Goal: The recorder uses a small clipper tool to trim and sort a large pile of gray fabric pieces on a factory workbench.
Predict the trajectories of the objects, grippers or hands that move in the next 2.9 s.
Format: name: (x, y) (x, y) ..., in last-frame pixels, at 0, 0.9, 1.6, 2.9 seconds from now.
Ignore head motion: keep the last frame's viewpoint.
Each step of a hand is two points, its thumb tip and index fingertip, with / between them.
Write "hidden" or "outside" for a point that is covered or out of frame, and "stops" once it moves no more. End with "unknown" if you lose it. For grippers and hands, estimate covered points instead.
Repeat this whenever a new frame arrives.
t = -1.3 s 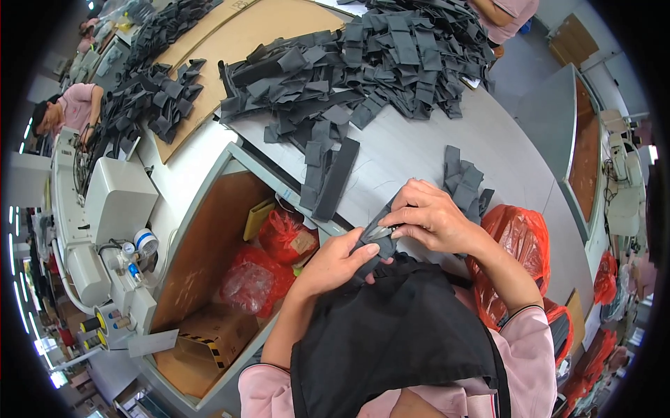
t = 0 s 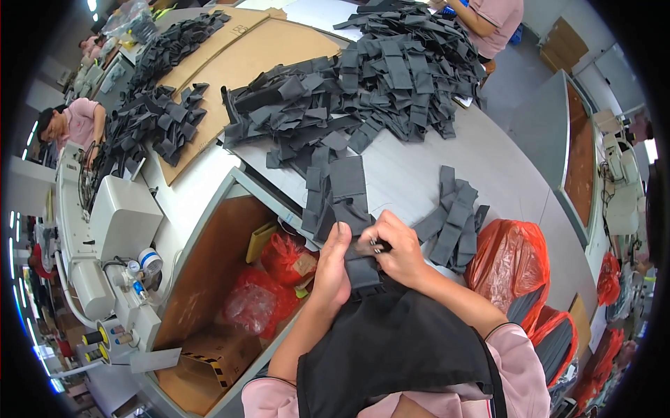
gray fabric strip: (353, 219) (335, 214) (325, 214) (305, 216)
left hand: (339, 223)/(352, 216) (330, 218)/(347, 213) (315, 212)/(334, 207) (288, 215)/(322, 203)
right hand: (375, 244)/(369, 239) (374, 244)/(379, 227) (382, 242)/(381, 229) (373, 263)/(371, 252)

